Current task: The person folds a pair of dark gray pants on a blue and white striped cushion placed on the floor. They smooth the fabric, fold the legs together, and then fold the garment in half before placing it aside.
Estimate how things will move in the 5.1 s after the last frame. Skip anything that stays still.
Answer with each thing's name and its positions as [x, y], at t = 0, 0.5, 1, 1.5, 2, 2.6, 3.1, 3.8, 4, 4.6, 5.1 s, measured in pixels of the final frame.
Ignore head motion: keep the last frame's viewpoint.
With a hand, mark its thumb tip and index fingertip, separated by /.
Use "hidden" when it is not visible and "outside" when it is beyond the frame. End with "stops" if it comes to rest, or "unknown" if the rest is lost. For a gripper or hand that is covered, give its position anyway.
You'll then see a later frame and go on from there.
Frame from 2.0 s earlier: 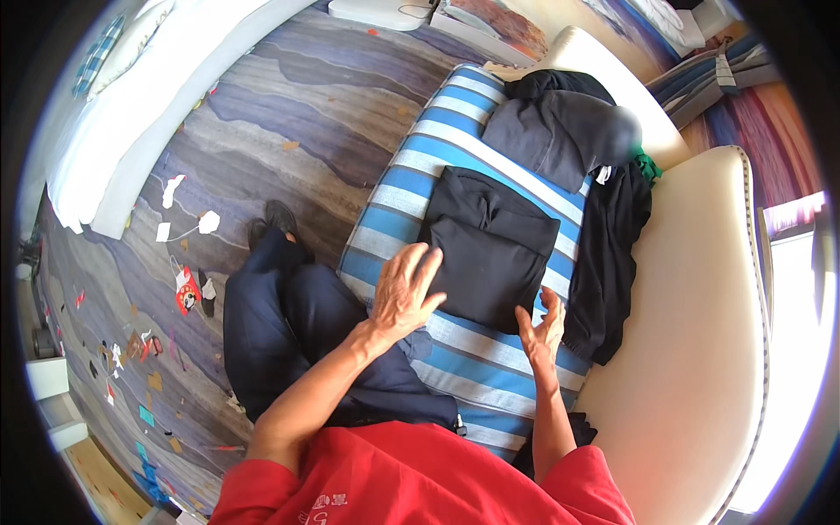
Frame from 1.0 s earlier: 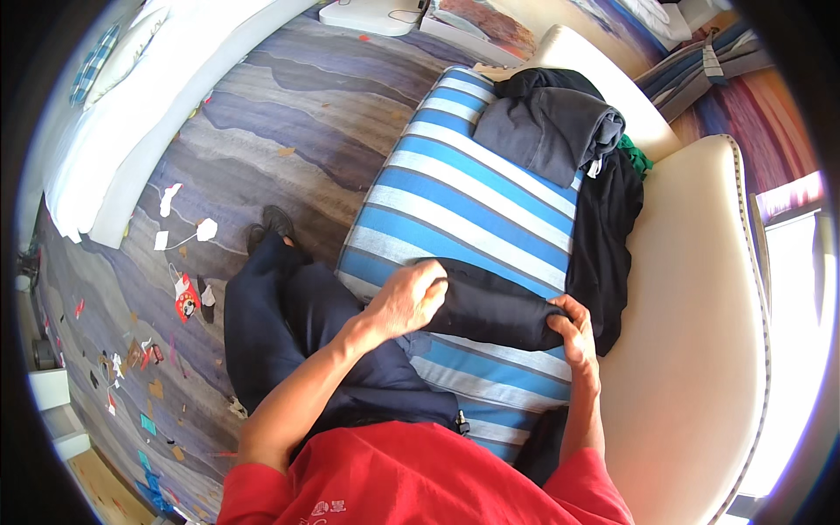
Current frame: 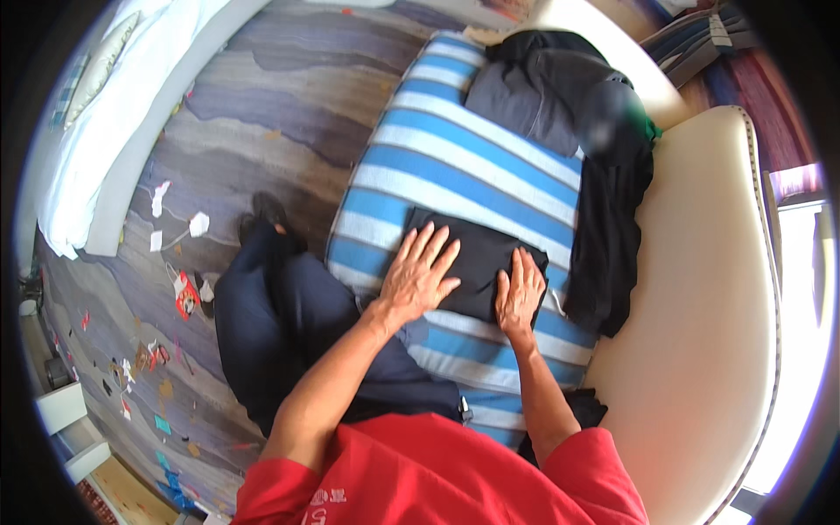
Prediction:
left hand: [456, 281]/[457, 242] [489, 285]/[489, 245] [495, 264]/[494, 227] [464, 250]/[455, 215] [450, 253]/[435, 217] [450, 256]/[437, 220] [452, 255]/[438, 219] [445, 267]/[435, 230] [448, 293]/[446, 260] [441, 303]/[438, 316] [432, 266]/[432, 278]
right hand: [502, 273]/[517, 252] [493, 268]/[511, 247] [501, 247]/[516, 227] [511, 257]/[534, 241] [508, 253]/[528, 240] [544, 249]/[542, 248] [552, 245]/[556, 244] [521, 272]/[544, 257] [528, 301]/[554, 291] [519, 303]/[530, 313] [522, 310]/[523, 305]

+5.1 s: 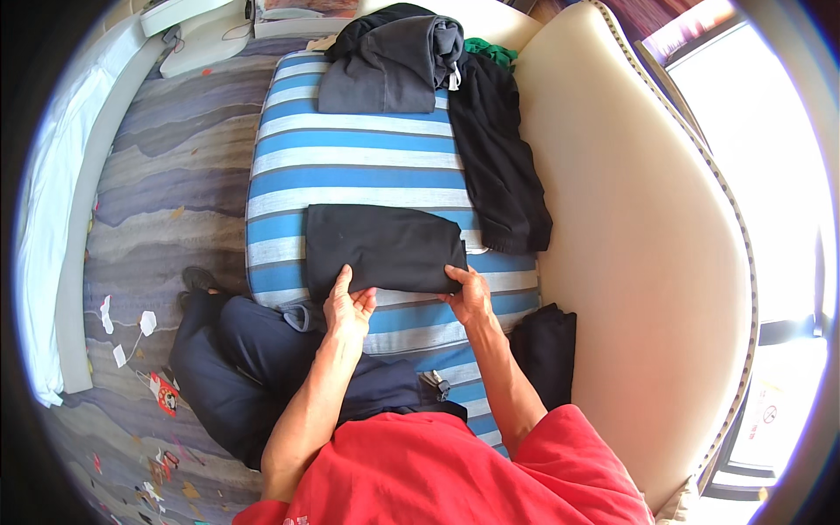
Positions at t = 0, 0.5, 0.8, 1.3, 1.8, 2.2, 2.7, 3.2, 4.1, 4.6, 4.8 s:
black pants: [385, 251] [393, 260] [406, 277] [555, 308] [547, 356] [540, 342] [532, 342] [532, 343] [559, 349] [539, 342] [538, 343]
left hand: [347, 264]/[355, 276] [347, 265]/[348, 270] [355, 278]/[357, 278] [511, 297]/[512, 284] [530, 329]/[518, 336] [515, 325]/[503, 318] [509, 324]/[495, 320] [516, 329]/[499, 327] [541, 356]/[531, 355] [534, 375]/[516, 374] [543, 386]/[530, 397]
right hand: [449, 267]/[448, 262] [445, 274]/[438, 279] [457, 296]/[453, 284] [565, 366]/[567, 340] [538, 413]/[532, 411] [471, 432]/[472, 441] [558, 332]/[573, 323] [566, 330]/[570, 334] [592, 338]/[595, 341] [565, 328]/[576, 318] [561, 317]/[571, 306]

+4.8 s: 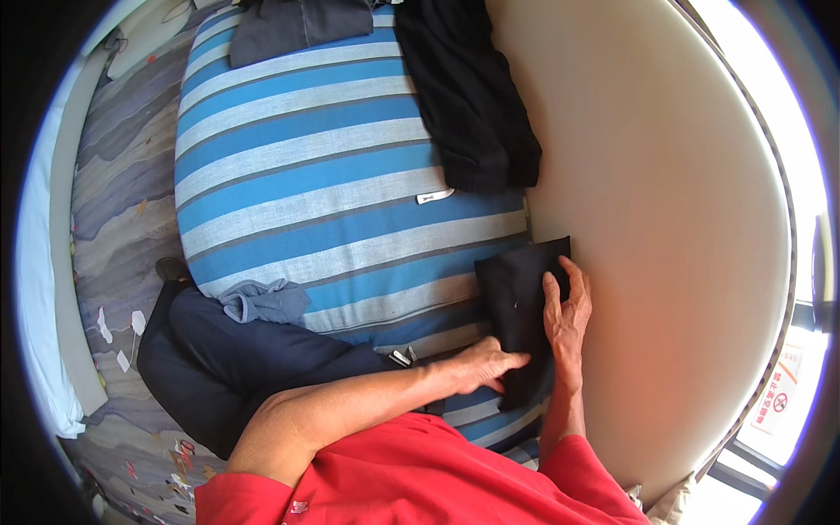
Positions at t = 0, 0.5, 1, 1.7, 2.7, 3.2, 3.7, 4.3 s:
black pants: [521, 315] [522, 317] [535, 329] [535, 315] stops
left hand: [532, 358]/[519, 366] [512, 309]/[498, 310] [526, 302]/[531, 277] [380, 239]/[364, 209] [342, 228]/[328, 202] [290, 206]/[269, 181] [287, 206]/[267, 178] [298, 245]/[281, 215]
right hand: [555, 275]/[568, 260] [551, 269]/[560, 254] [544, 296]/[554, 281] [417, 232]/[424, 204] [416, 159]/[422, 145] outside [366, 106]/[366, 102] [357, 168]/[356, 147]

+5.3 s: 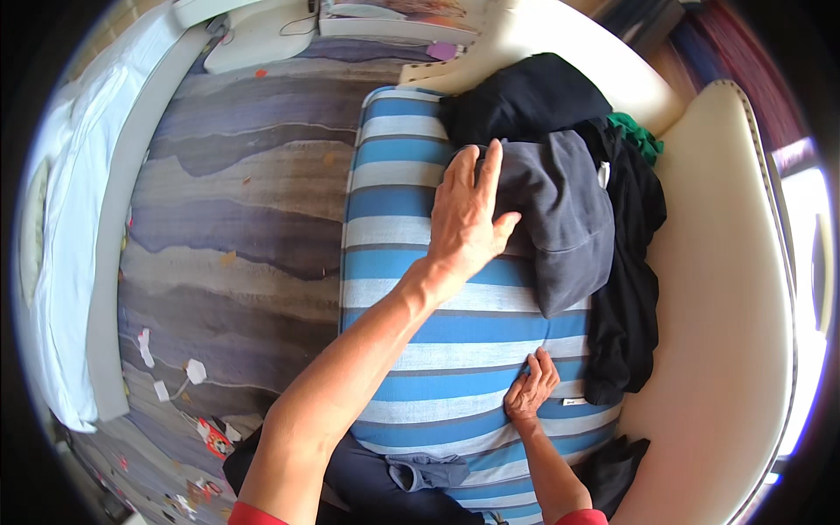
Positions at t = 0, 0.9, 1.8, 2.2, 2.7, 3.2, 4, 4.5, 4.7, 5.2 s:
dark gray jeans: [551, 217] [486, 352] [504, 412] [508, 426] [511, 465] [504, 438] [511, 443] [502, 448] [498, 449] [494, 454]
left hand: [510, 213]/[497, 142] [440, 431]/[449, 425] [410, 414]/[388, 399] [442, 446]/[429, 427] [498, 509]/[516, 498] [480, 494]/[481, 482] [513, 434]/[514, 423] [417, 459]/[422, 442] [449, 472]/[447, 445] [432, 473]/[434, 456]
right hand: [526, 375]/[532, 355] [512, 372]/[525, 363] [491, 441]/[497, 436] [525, 455]/[527, 451] [545, 494]/[566, 465] [521, 445]/[526, 430] [555, 482]/[557, 473] [549, 468]/[547, 461] [526, 469]/[535, 458] [518, 464]/[527, 449]

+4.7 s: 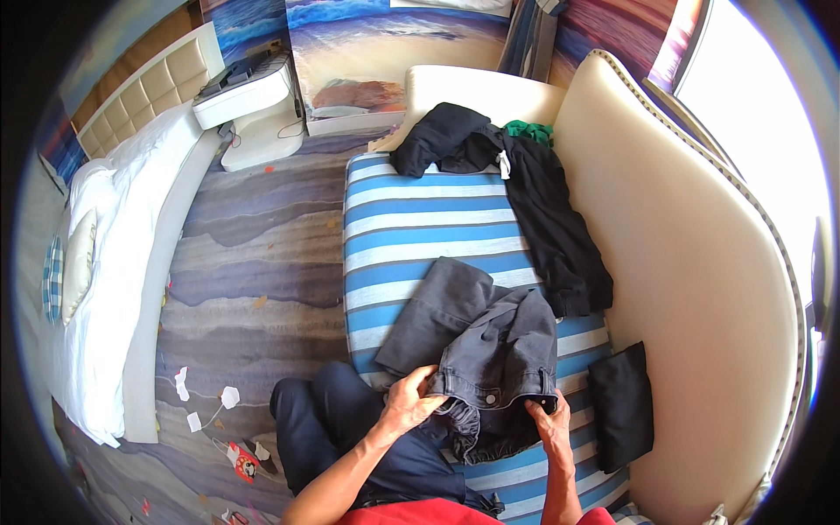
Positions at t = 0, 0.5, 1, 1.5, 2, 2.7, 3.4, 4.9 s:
dark gray jeans: [478, 354] [475, 355] [462, 352] [454, 349] [453, 349] [481, 370] [447, 290] [443, 301]
left hand: [446, 395]/[441, 373] [431, 396]/[431, 384] [383, 311]/[397, 285] [379, 350]/[379, 333] [384, 344]/[386, 327] [414, 352]/[422, 336] [400, 251]/[406, 248] [380, 352]/[371, 360]
right hand: [530, 402]/[538, 395] [517, 393]/[524, 381] [565, 295]/[564, 286] [519, 335]/[526, 327] [476, 362]/[492, 350] [503, 396]/[513, 392] [505, 274]/[514, 282] [395, 400]/[405, 415]

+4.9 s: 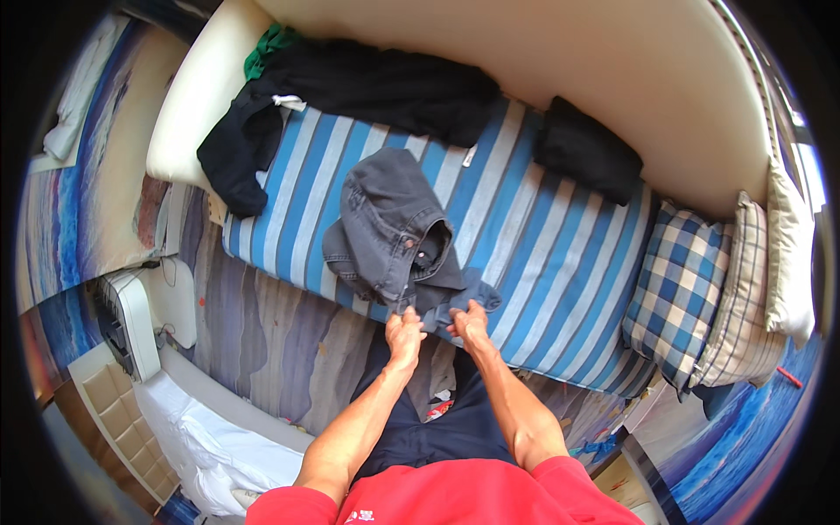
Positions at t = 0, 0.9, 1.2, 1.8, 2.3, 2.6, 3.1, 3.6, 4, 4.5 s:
dark gray jeans: [391, 230] [479, 250] [505, 250] [489, 241] [489, 242] [487, 240] [474, 247] [459, 258] [460, 267] [435, 283]
small blue-gray cloth: [459, 302] [660, 314] [750, 320] [732, 323] [757, 346] stops
left hand: [411, 308]/[414, 315] [529, 275]/[525, 285] [547, 288]/[547, 300] [525, 282]/[523, 293] [536, 287]/[535, 302] [536, 296]/[536, 310] [496, 316]/[498, 326] [467, 325]/[468, 294] [441, 297]/[441, 279] [379, 329]/[382, 298]
right hand: [452, 309]/[465, 301] [655, 336]/[654, 330] [765, 362]/[770, 360] [750, 349]/[751, 351] [724, 329]/[736, 330] [541, 318]/[549, 292] [508, 335]/[512, 332] [459, 373]/[472, 376] [464, 348]/[450, 338] [460, 320]/[459, 325]

